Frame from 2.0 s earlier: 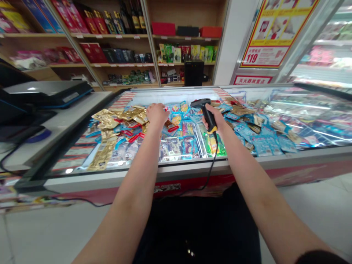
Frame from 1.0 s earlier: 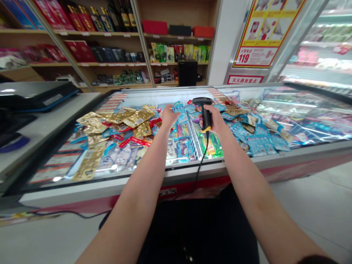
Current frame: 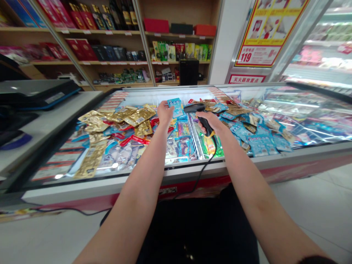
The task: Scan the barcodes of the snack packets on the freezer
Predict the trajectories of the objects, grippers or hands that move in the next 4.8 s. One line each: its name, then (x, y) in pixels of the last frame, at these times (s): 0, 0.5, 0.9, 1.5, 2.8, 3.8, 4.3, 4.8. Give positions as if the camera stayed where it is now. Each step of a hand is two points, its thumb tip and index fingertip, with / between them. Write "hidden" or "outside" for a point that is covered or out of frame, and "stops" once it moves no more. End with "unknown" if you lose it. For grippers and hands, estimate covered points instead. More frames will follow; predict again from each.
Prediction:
black and yellow barcode scanner: (201, 115) (200, 115) (202, 113) (205, 110) (211, 106) (198, 113) (198, 114) (205, 111)
light blue snack packet: (175, 108) (174, 107) (160, 108) (160, 116) (164, 114) hidden hidden hidden
light blue snack packet: (193, 117) (193, 117) (193, 117) (193, 117) (196, 109) (180, 108) (173, 108) (170, 107)
left hand: (172, 108)/(171, 103) (172, 107)/(171, 102) (158, 105)/(154, 97) (160, 112)/(159, 108) (201, 117)/(197, 112) unknown
right hand: (194, 112)/(198, 119) (194, 113)/(197, 120) (200, 107)/(198, 114) (207, 102)/(199, 108) (215, 97)/(205, 102) (197, 104)/(193, 115) (197, 104)/(194, 116) (205, 99)/(199, 109)

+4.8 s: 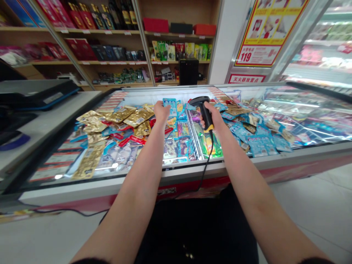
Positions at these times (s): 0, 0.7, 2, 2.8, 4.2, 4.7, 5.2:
black and yellow barcode scanner: (204, 111) (217, 107) (208, 109) (200, 113) (217, 105) (229, 102) (227, 102)
light blue snack packet: (169, 107) (164, 113) (164, 113) hidden hidden hidden hidden
light blue snack packet: hidden hidden (185, 118) (177, 111) (167, 115) (161, 115) (161, 115)
left hand: (168, 107)/(167, 104) (184, 108)/(182, 106) (189, 121)/(184, 113) (177, 104)/(173, 106) (170, 109)/(165, 103) (210, 99)/(204, 97) unknown
right hand: (204, 99)/(198, 109) (222, 96)/(214, 104) (209, 99)/(205, 108) (198, 103)/(195, 115) (222, 95)/(214, 104) (236, 93)/(226, 101) (234, 92)/(225, 101)

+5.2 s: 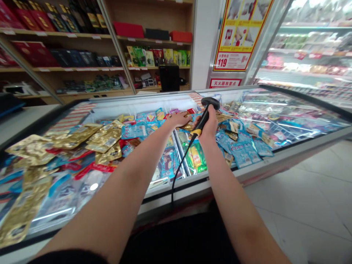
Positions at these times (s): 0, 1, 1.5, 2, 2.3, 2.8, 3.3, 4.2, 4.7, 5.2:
black and yellow barcode scanner: (206, 113) (191, 154) (193, 152) (191, 154) (183, 178) (179, 194) (182, 197) (193, 183) (213, 173) (215, 172)
red snack packet: hidden (166, 144) (158, 153) (153, 147) (147, 151) (139, 157) (144, 155) (133, 154) (134, 163) (134, 163)
right hand: (212, 102)/(204, 112) (186, 145)/(185, 152) (186, 142)/(187, 149) (186, 150)/(186, 155) (171, 174)/(177, 179) (165, 193)/(174, 207) (167, 194)/(180, 214) (179, 179)/(187, 192) (202, 169)/(207, 181) (205, 168)/(210, 180)

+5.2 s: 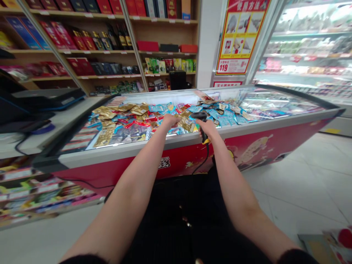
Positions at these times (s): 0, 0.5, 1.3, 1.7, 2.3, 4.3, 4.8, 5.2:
black and yellow barcode scanner: (201, 122) (194, 119) (192, 120) (197, 119) (206, 119) (189, 118) (190, 118) (198, 117)
gold snack packet: (182, 122) (174, 118) (173, 119) (160, 123) (139, 131) stops
gold snack packet: (188, 125) (188, 125) (188, 125) (188, 125) (188, 125) hidden (171, 117) (158, 121)
left hand: (181, 120)/(177, 119) (174, 120)/(170, 116) (172, 120)/(168, 117) unknown
right hand: (196, 120)/(198, 125) (188, 117)/(190, 122) (186, 118)/(189, 122) (192, 117)/(194, 122) (202, 118)/(204, 122) (183, 117)/(185, 121) (184, 117)/(187, 121) (191, 115)/(194, 119)

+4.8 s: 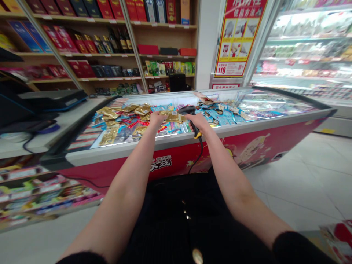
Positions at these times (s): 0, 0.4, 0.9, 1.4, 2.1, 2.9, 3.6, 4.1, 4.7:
black and yellow barcode scanner: (191, 117) (198, 117) (204, 118) (211, 119) (208, 120) (204, 118) (201, 118) (195, 118) (190, 118)
gold snack packet: (173, 117) (160, 121) (146, 126) stops
gold snack packet: (186, 115) (186, 115) (186, 115) (189, 116) (188, 110) (185, 115) (183, 115) (177, 117) (169, 117)
right hand: (185, 117)/(188, 120) (192, 115)/(195, 118) (199, 116)/(201, 120) (206, 117)/(209, 121) (203, 118)/(205, 122) (199, 117)/(201, 121) (195, 117)/(198, 121) (190, 117)/(193, 121) (183, 117)/(188, 121)

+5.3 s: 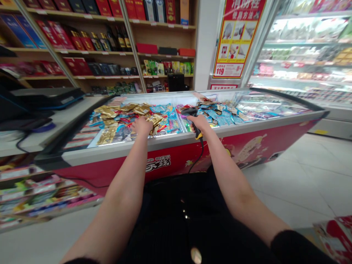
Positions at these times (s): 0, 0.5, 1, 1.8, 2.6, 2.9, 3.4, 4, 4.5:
black and yellow barcode scanner: (193, 119) (209, 119) (218, 125) (203, 121) (191, 121) (190, 122) (190, 122) (192, 122) (199, 121)
light blue snack packet: hidden (196, 117) (198, 111) (183, 115) (172, 113) stops
left hand: (153, 123)/(148, 119) (179, 116)/(175, 113) (196, 115)/(191, 108) (178, 117)/(179, 110) (169, 116)/(169, 108) (167, 116)/(167, 108) (166, 116)/(167, 108) (169, 116)/(170, 108) (166, 115)/(168, 107)
right hand: (188, 117)/(190, 121) (204, 118)/(206, 121) (211, 120)/(214, 124) (197, 120)/(199, 124) (185, 122)/(188, 126) (184, 121)/(187, 126) (183, 121)/(186, 125) (186, 121)/(190, 125) (193, 120)/(196, 124)

